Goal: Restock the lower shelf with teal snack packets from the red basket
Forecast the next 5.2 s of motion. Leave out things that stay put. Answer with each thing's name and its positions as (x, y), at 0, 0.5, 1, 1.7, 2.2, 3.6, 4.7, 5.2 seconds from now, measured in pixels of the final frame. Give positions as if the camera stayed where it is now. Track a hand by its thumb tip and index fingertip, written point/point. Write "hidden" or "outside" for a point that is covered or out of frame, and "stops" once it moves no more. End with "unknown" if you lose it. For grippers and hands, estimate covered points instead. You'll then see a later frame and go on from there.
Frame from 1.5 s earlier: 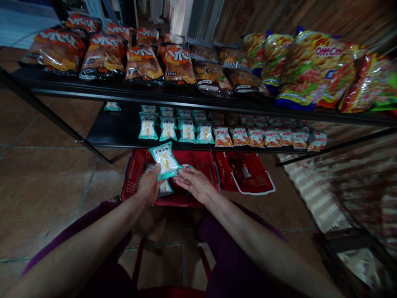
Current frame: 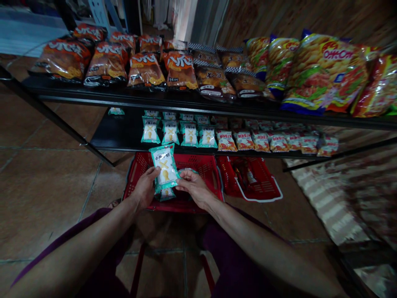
teal and white snack packet: (165, 166) (164, 170) (165, 167) (162, 164) (174, 187) (176, 181) (178, 173) (169, 166)
left hand: (163, 167)/(164, 165) (162, 170)/(162, 169) (163, 170)/(161, 169) (166, 167)/(166, 164) (175, 188)/(180, 177) (174, 181)/(176, 175) (173, 170)/(179, 167) (167, 166)/(170, 163)
right hand: (175, 181)/(181, 178) (174, 178)/(176, 178) (175, 176)/(177, 175) (167, 190)/(165, 184) (184, 157)/(181, 159) (188, 163)/(189, 162) (184, 165)/(184, 165) (176, 182)/(177, 170)

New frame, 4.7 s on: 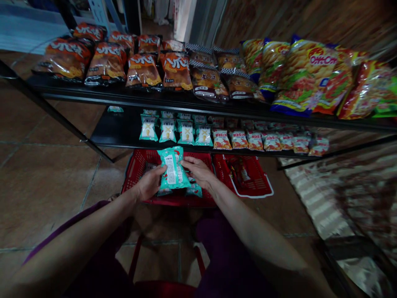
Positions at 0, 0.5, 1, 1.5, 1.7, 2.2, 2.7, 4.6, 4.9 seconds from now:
teal and white snack packet: (173, 169) (165, 162) (164, 163) (160, 162) (158, 163) (165, 157) (168, 161) (168, 171) (166, 169)
left hand: (168, 166)/(174, 163) (163, 162)/(166, 159) (161, 163)/(165, 162) (160, 162)/(159, 163) (161, 161)/(159, 162) (160, 161)/(158, 163) (163, 164)/(164, 165) (169, 175)/(165, 170) (167, 172)/(162, 167)
right hand: (178, 162)/(179, 161) (170, 176)/(173, 166) (171, 181)/(170, 167) (170, 178)/(165, 166) (162, 187)/(163, 165) (173, 171)/(170, 158) (176, 165)/(176, 166) (172, 174)/(172, 175) (170, 170)/(169, 172)

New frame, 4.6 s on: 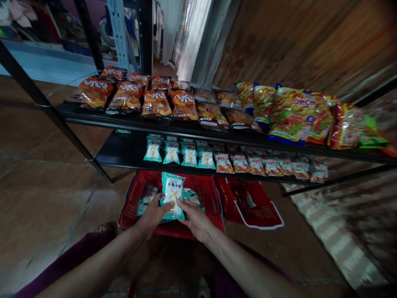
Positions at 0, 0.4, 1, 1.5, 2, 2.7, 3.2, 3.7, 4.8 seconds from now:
teal and white snack packet: (173, 195) (170, 193) (151, 189) (133, 195) (144, 205) (161, 216) (145, 198) (108, 193) (141, 189)
left hand: (174, 200)/(169, 193) (172, 197)/(166, 190) (151, 194)/(145, 190) (133, 200)/(134, 194) unknown
right hand: (178, 199)/(176, 200) (176, 194)/(173, 196) (155, 191)/(153, 195) (136, 198)/(138, 199) (148, 209)/(147, 211) (166, 221)/(162, 220) (148, 202)/(150, 203) (112, 196)/(120, 194) (145, 193)/(147, 194)

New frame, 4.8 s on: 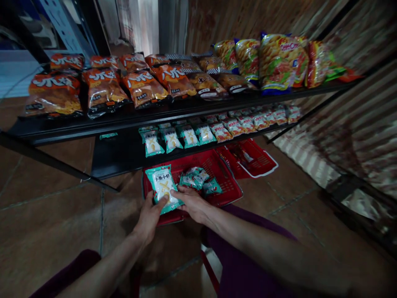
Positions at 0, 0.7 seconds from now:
teal and white snack packet: (164, 188) (150, 172)
left hand: (166, 193)/(160, 189) (156, 182)/(152, 174)
right hand: (170, 190)/(171, 190) (157, 175)/(155, 175)

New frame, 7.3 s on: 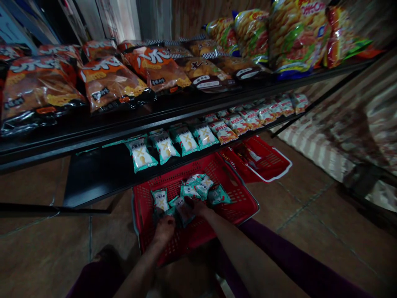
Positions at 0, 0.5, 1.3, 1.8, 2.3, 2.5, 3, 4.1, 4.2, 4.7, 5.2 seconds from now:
teal and white snack packet: hidden (183, 210) (188, 207) (174, 203) (161, 224) (160, 238) (164, 234) (165, 220) (167, 217) (164, 221) (163, 222)
left hand: (172, 223)/(178, 223) (173, 220)/(178, 218) (174, 220)/(175, 219) (164, 206)/(168, 205) (159, 216)/(162, 211) (158, 227)/(161, 221) (162, 229)/(160, 219) (158, 216)/(161, 207) (159, 215)/(162, 206) (163, 223)/(158, 207) (164, 229)/(156, 204)

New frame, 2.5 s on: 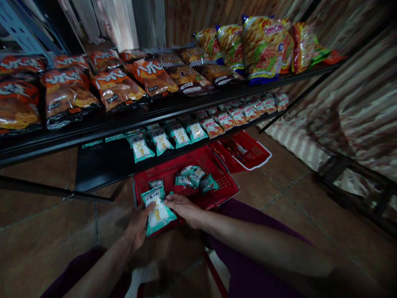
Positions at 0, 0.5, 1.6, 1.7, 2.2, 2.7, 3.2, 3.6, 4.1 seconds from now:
teal and white snack packet: (158, 209) (161, 207) (162, 195) (163, 193) (161, 196) (160, 195) (164, 194) (168, 188) (170, 183)
left hand: (156, 203)/(158, 199) (159, 203)/(157, 197) (156, 192)/(158, 186) (157, 191)/(159, 185) (160, 196)/(156, 186) (161, 198)/(154, 184) (164, 202)/(156, 182) (159, 200)/(158, 191) (158, 201)/(158, 203)
right hand: (164, 202)/(165, 199) (164, 200)/(163, 197) (165, 187)/(163, 187) (165, 186)/(164, 187) (164, 192)/(166, 186) (168, 176)/(168, 177) (170, 173)/(171, 173) (175, 166)/(177, 168) (180, 162)/(181, 165)

